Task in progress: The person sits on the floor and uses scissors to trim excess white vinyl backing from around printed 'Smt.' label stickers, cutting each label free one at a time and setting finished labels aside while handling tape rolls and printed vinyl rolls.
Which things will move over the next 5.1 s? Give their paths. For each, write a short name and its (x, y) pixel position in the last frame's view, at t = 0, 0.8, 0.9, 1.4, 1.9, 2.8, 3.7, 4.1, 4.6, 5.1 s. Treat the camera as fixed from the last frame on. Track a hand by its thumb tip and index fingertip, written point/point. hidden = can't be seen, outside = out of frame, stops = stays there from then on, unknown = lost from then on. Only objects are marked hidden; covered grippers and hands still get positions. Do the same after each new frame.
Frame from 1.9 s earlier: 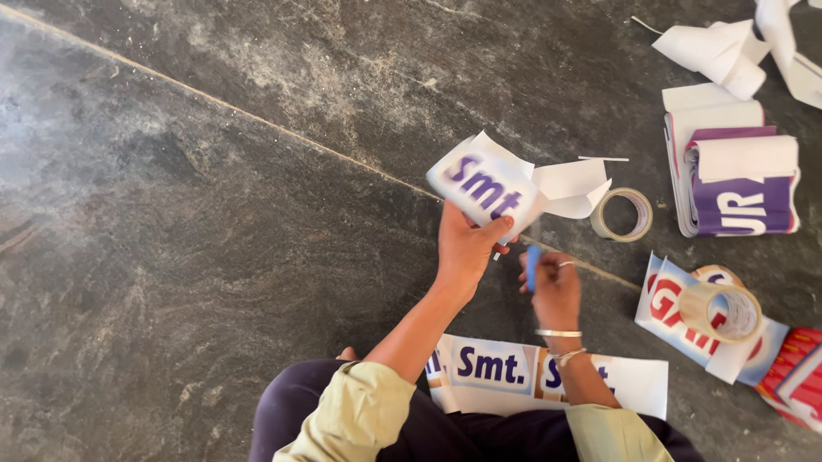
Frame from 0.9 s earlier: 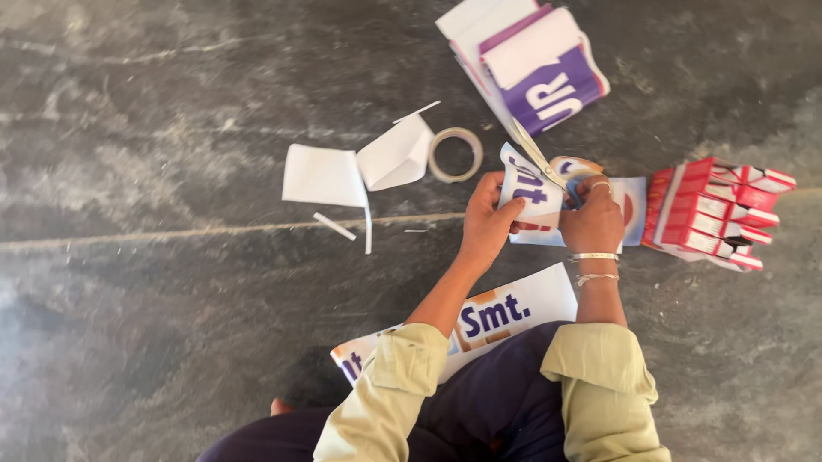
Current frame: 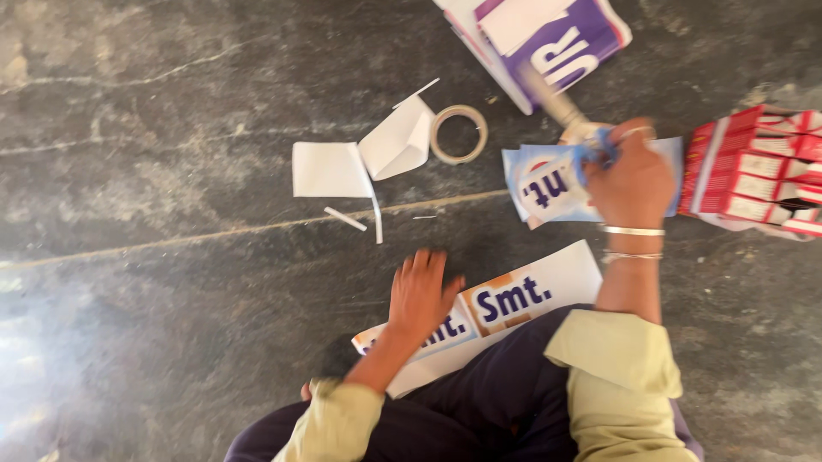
blue-handled scissors: (578, 128) (600, 307) (626, 336) (611, 314) (455, 243) (401, 244) (405, 227) (405, 226) (403, 243) (429, 219)
long strip of 'Smt.' labels: (473, 314) (452, 363) (458, 367) (467, 320) (361, 299) (267, 291) (285, 275) (287, 300) (344, 302) (366, 286)
wide clear tape roll: (591, 139) (609, 161) stops
left hand: (463, 281)/(446, 255) (450, 372)/(442, 359) (440, 390)/(435, 375) (429, 345)/(427, 316) (303, 321)/(301, 297) (190, 291)/(134, 320) (373, 270)/(321, 224) (374, 276)/(360, 253) (333, 288)/(332, 284) (354, 273)/(348, 280)
right hand: (588, 159)/(614, 142) (571, 313)/(590, 308) (592, 346)/(610, 336) (577, 320)/(595, 312) (445, 256)/(462, 247) (398, 264)/(414, 249) (402, 250)/(419, 239) (403, 249)/(420, 237) (395, 280)/(394, 250) (411, 248)/(429, 229)

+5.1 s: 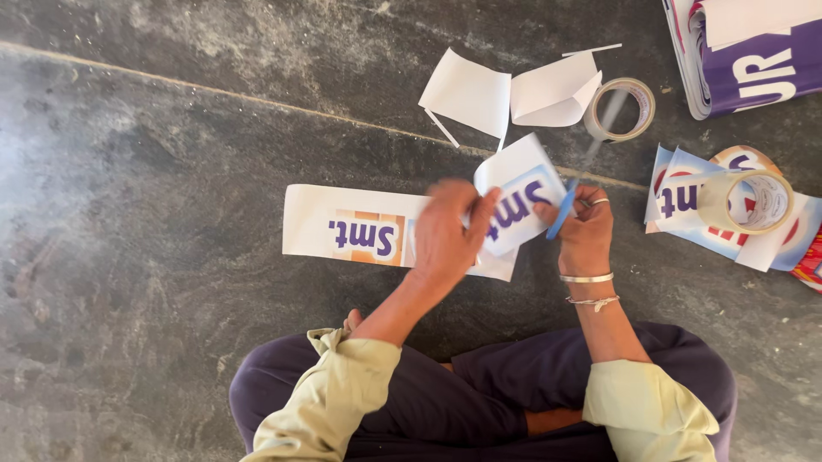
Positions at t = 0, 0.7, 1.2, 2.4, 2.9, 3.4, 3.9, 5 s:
blue-handled scissors: (574, 184) (519, 196) (481, 216) (498, 209) (498, 209) (499, 205) (502, 205) (517, 199)
long strip of 'Smt.' labels: (450, 228) (421, 177) (393, 169) (409, 171) (406, 168) (404, 165) (406, 166) (415, 172)
left hand: (501, 206)/(479, 212) (404, 141)/(420, 130) (384, 134)/(413, 119) (406, 144)/(435, 130) (405, 144)/(436, 130) (403, 141)/(437, 126) (407, 140)/(439, 125) (430, 146)/(461, 138)
right hand: (539, 207)/(566, 194) (517, 216)/(513, 212) (484, 242)/(479, 236) (502, 232)/(492, 233) (502, 233)/(494, 234) (503, 230)/(496, 231) (505, 228)/(499, 232) (517, 220)/(511, 224)

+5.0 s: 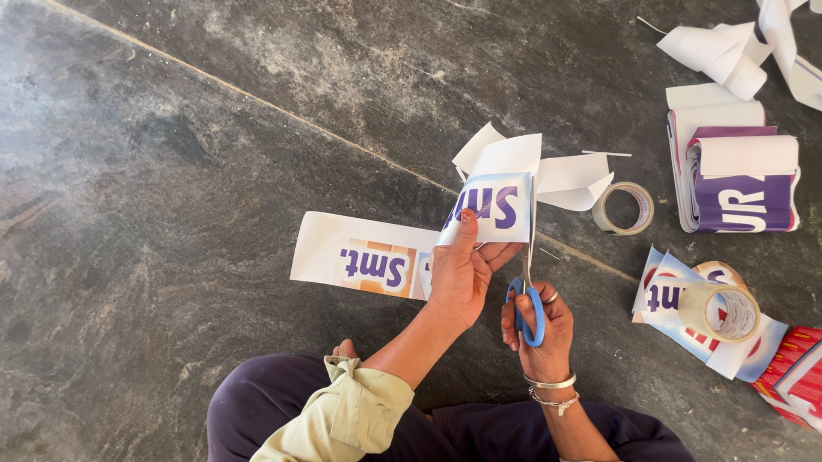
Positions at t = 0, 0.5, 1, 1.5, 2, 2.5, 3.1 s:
blue-handled scissors: (527, 276) (526, 276) (528, 275) (529, 272) (549, 266) (559, 265) (616, 264)
long strip of 'Smt.' labels: (443, 231) (443, 231) (443, 233) (443, 234) (452, 244) (452, 248) (456, 255)
left hand: (465, 212)/(490, 210) (465, 213)/(489, 210) (468, 215)/(494, 214) (472, 217)/(496, 217) (493, 231)/(511, 231) (498, 237)/(511, 237) (509, 244)/(508, 238)
right hand: (524, 295)/(517, 298) (523, 295)/(517, 298) (525, 294)/(518, 297) (526, 291)/(519, 293) (547, 286)/(535, 288) (557, 283)/(546, 286) (564, 285)/(593, 271)

